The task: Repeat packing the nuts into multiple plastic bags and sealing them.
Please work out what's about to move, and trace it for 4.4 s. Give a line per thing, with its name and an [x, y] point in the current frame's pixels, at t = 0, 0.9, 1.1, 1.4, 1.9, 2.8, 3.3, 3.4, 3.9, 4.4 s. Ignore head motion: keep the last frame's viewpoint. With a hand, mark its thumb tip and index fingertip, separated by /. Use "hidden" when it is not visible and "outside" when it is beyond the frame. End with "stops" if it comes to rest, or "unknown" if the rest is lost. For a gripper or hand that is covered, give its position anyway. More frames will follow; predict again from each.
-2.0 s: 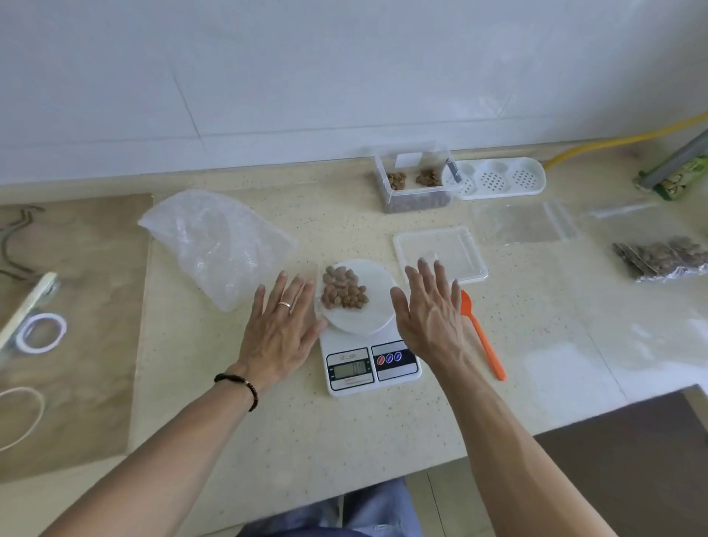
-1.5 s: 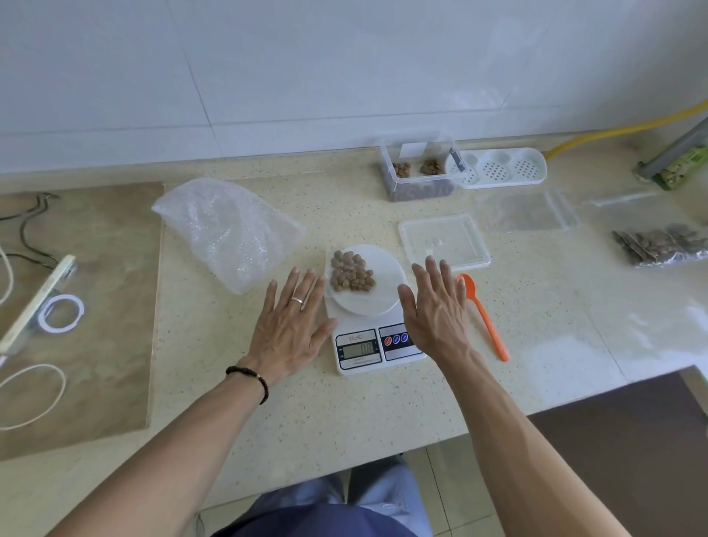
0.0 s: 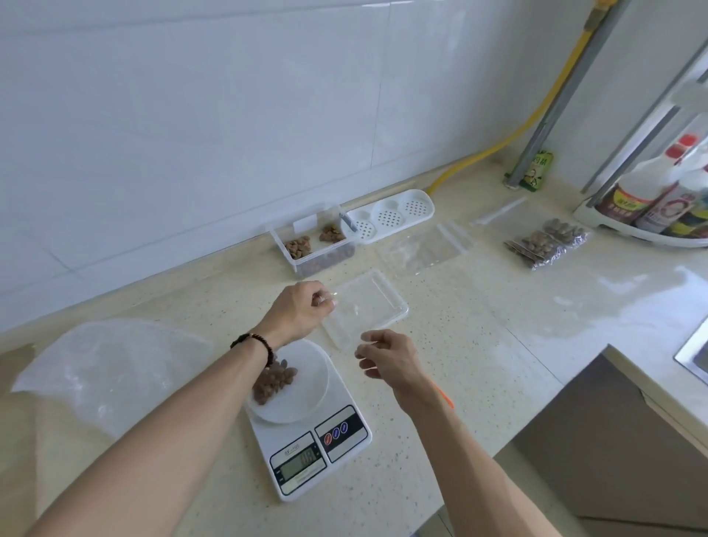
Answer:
clear zip bag of nuts: [301, 357] [295, 323] [298, 293] [294, 296] [302, 288] [463, 218] [530, 216] [533, 222] [526, 229] [528, 234]
left hand: [336, 299]/[327, 308] [271, 232]/[266, 252] [274, 228]/[266, 249] [283, 220]/[275, 242] [311, 218]/[304, 238] [453, 175]/[453, 183] [509, 184]/[500, 195] [512, 196]/[498, 201] [514, 202]/[495, 202] [442, 237]/[419, 221]
right hand: [359, 348]/[361, 341] [332, 250]/[335, 269] [329, 248]/[332, 267] [324, 239]/[323, 250] [321, 229]/[325, 240] [459, 227]/[453, 233] [558, 229]/[571, 229] [559, 232]/[578, 229] [554, 236]/[570, 231] [469, 224]/[476, 222]

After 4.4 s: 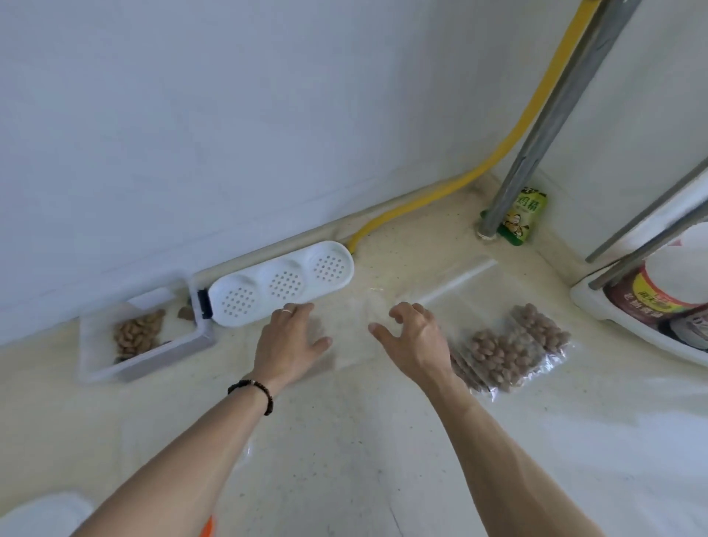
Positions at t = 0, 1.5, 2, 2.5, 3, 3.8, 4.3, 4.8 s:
clear zip bag: [345, 330] outside outside outside stops
orange plastic spoon: [207, 528] [207, 528] [207, 528] [207, 528] [207, 528] [207, 528] [207, 528] outside
left hand: [332, 336]/[310, 302] outside outside outside outside outside outside outside/[94, 498]
right hand: [371, 322]/[392, 311] [87, 499]/[95, 502] outside outside outside outside outside outside

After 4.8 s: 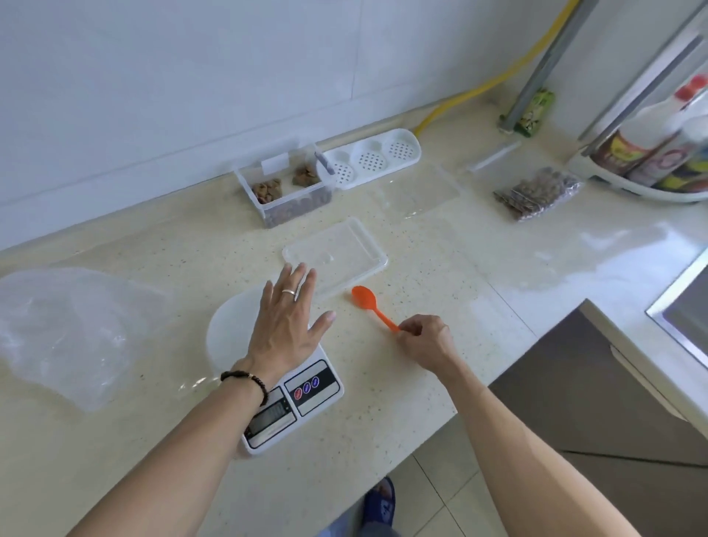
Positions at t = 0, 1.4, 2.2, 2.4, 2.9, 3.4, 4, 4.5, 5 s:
clear zip bag: [234, 343] [247, 235] [222, 221] [210, 215] [223, 206] [221, 197] [231, 174] [242, 153] [238, 164]
orange plastic spoon: [383, 317] [304, 180] [269, 177] [296, 175] [312, 171] [310, 182] [316, 149] [284, 133] [277, 126]
left hand: [332, 307]/[310, 270] [211, 243]/[226, 252] [268, 243]/[222, 184] [261, 238]/[218, 190] [258, 228]/[214, 187] [257, 219]/[208, 179] [269, 199]/[234, 162] [285, 181]/[241, 123] [274, 183]/[221, 140]
right hand: [405, 332]/[397, 334] [309, 212]/[303, 210] [264, 187]/[269, 203] [318, 180]/[313, 200] [323, 158]/[320, 155] [326, 166]/[325, 161] [340, 130]/[338, 124] [306, 113]/[302, 111] [298, 109]/[291, 109]

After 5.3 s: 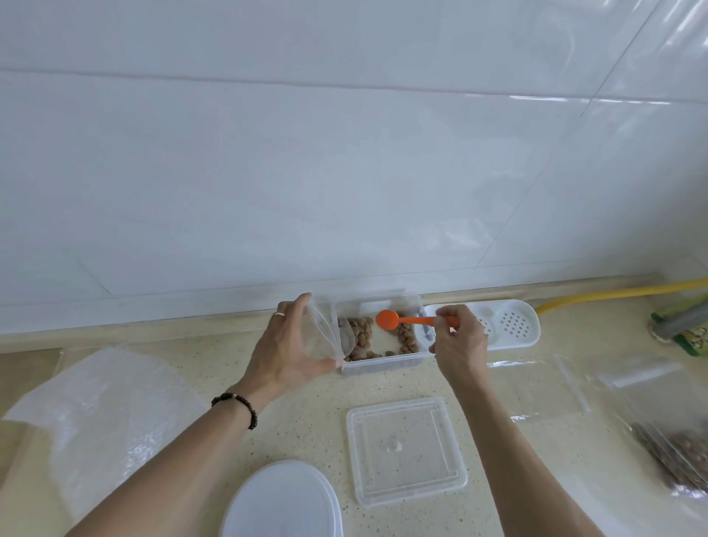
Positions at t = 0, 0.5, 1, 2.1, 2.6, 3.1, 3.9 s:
clear zip bag: [314, 338] [303, 346] [329, 332] [317, 336] [303, 337] [333, 331] [324, 334]
orange plastic spoon: [417, 320] [394, 338] [422, 315] [415, 341] [395, 339] [417, 304] [430, 325]
left hand: [340, 361]/[309, 291] [328, 368]/[304, 301] [357, 345]/[333, 289] [344, 358]/[321, 289] [331, 361]/[303, 291] [359, 345]/[334, 280] [348, 349]/[319, 284]
right hand: [442, 315]/[435, 313] [417, 339]/[410, 334] [461, 325]/[459, 318] [442, 332]/[432, 332] [422, 339]/[415, 334] [454, 308]/[448, 303] [454, 325]/[442, 324]

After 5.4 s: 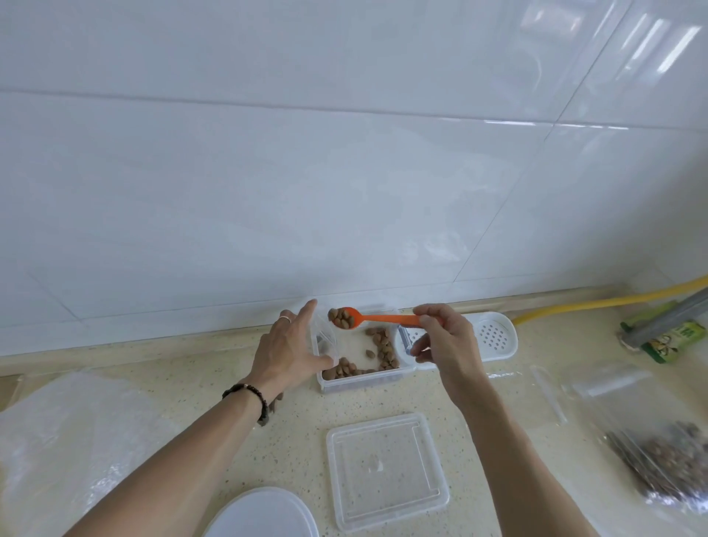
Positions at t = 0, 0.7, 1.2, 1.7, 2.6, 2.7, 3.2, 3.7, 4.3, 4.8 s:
clear zip bag: [304, 360] [309, 369] [328, 442] outside outside outside outside outside stops
orange plastic spoon: [385, 318] [379, 345] [491, 452] outside outside stops
left hand: [336, 358]/[312, 296] [350, 368]/[315, 295] [384, 462]/[345, 354] outside/[392, 468] outside/[317, 504] outside [266, 506]/[264, 513] outside/[218, 490] outside outside/[229, 505]
right hand: [423, 320]/[412, 314] [423, 346]/[402, 346] [538, 493]/[534, 482] outside outside outside [362, 530]/outside [326, 527]/[354, 479] outside/[306, 499] outside/[358, 491]

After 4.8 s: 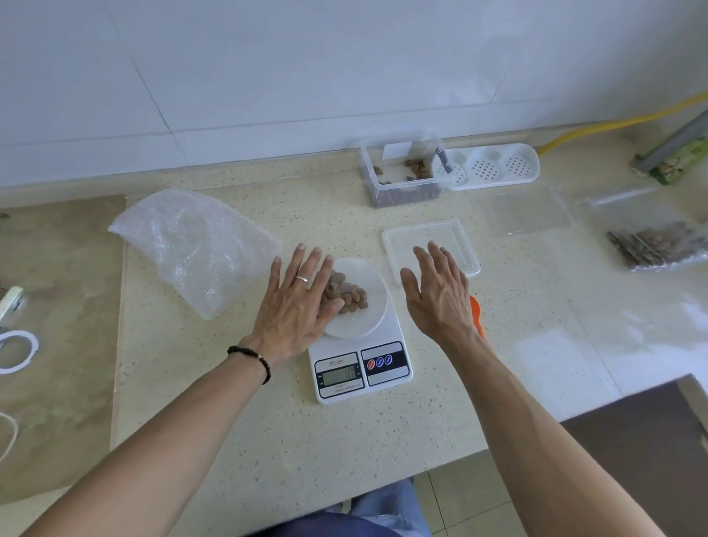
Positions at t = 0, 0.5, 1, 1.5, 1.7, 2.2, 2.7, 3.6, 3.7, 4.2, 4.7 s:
clear zip bag: [356, 293] [366, 289] [382, 238] [413, 222] [413, 228] [420, 218] [448, 210] [679, 185] [701, 192] [702, 205] [707, 211]
left hand: [338, 297]/[325, 258] [406, 253]/[395, 246] [409, 178]/[395, 203] [410, 154]/[406, 174] [422, 149]/[420, 168] [459, 144]/[434, 167] [464, 139]/[459, 154] [630, 160]/[608, 171] [651, 171]/[625, 179] [654, 189]/[642, 187] [597, 186]/[580, 175]
right hand: [407, 269]/[419, 245] [428, 294]/[435, 292] [430, 234]/[428, 241] [466, 190]/[459, 204] [467, 185]/[462, 202] [471, 177]/[471, 188] [517, 172]/[513, 189] [692, 213]/[702, 227] outside [707, 232]/outside [652, 187]/[657, 187]

